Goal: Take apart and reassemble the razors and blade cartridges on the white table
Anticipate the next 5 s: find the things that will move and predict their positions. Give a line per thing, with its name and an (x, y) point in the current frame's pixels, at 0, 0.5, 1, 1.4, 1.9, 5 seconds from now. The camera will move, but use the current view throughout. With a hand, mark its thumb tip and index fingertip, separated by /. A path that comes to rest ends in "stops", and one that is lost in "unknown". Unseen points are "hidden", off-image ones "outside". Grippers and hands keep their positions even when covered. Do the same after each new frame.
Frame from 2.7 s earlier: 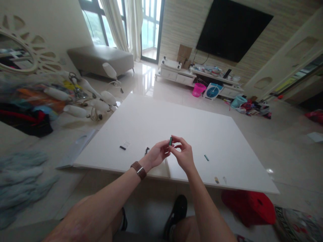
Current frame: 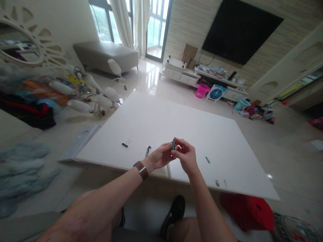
green razor blade cartridge: (174, 145) (174, 145) (175, 145) (175, 145) (177, 142) outside
left hand: (173, 143)/(177, 144) (172, 143)/(176, 144) (174, 144)/(176, 146) (174, 145)/(176, 147) (175, 143)/(177, 144) outside/(88, 229)
right hand: (171, 152)/(174, 139) (170, 152)/(174, 140) (172, 151)/(175, 140) (173, 151)/(175, 140) (174, 148)/(176, 138) outside

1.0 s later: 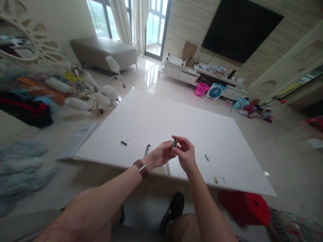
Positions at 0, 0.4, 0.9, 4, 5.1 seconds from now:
green razor blade cartridge: (175, 143) (175, 143) (176, 140) outside outside
left hand: (174, 142)/(176, 144) (174, 143)/(176, 145) (175, 141)/(176, 142) outside/(88, 226) outside/(69, 226)
right hand: (171, 149)/(175, 138) (172, 149)/(174, 138) (173, 145)/(175, 136) outside outside

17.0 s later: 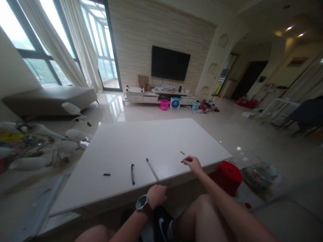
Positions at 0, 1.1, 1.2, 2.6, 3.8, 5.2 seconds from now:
green razor blade cartridge: (183, 161) (179, 154) stops
dark razor blade cartridge: (106, 175) (106, 175) (109, 173) (141, 154) (143, 152) (139, 158)
clear plastic cartridge case: (107, 171) (107, 171) (109, 170) (141, 149) (140, 150) (122, 155)
left hand: (166, 197)/(166, 193) (126, 169)/(127, 165) (117, 174)/(117, 166) (144, 152)/(142, 145) (144, 153)/(144, 148) (126, 150)/(126, 150)
right hand: (183, 160)/(184, 161) (141, 182)/(138, 181) (130, 203)/(128, 202) (145, 150)/(145, 148) (143, 151)/(143, 150) (140, 157)/(142, 153)

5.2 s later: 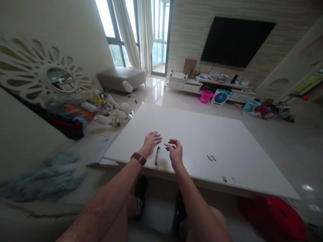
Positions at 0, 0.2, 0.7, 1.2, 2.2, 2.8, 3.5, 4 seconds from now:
dark razor blade cartridge: (166, 145) (166, 145) (171, 142) (173, 143) (169, 139) (165, 135) (168, 137) (168, 138)
clear plastic cartridge case: (153, 136) (139, 139) hidden hidden (136, 147) stops
white razor handle: (175, 164) (175, 164) (175, 164) (175, 164) (177, 159) (173, 156) (175, 141) (179, 142)
left hand: (158, 133)/(157, 134) (146, 140)/(142, 136) (139, 145)/(134, 141) (141, 148)/(133, 141) (168, 138)/(167, 136) (163, 137)/(162, 136) (168, 139)/(165, 137) (167, 139)/(163, 137)
right hand: (168, 145)/(170, 141) (168, 144)/(169, 141) (173, 141)/(173, 140) (176, 140)/(176, 141) (174, 155)/(173, 153) (175, 160)/(173, 157) (175, 143)/(172, 147) (178, 143)/(176, 147)

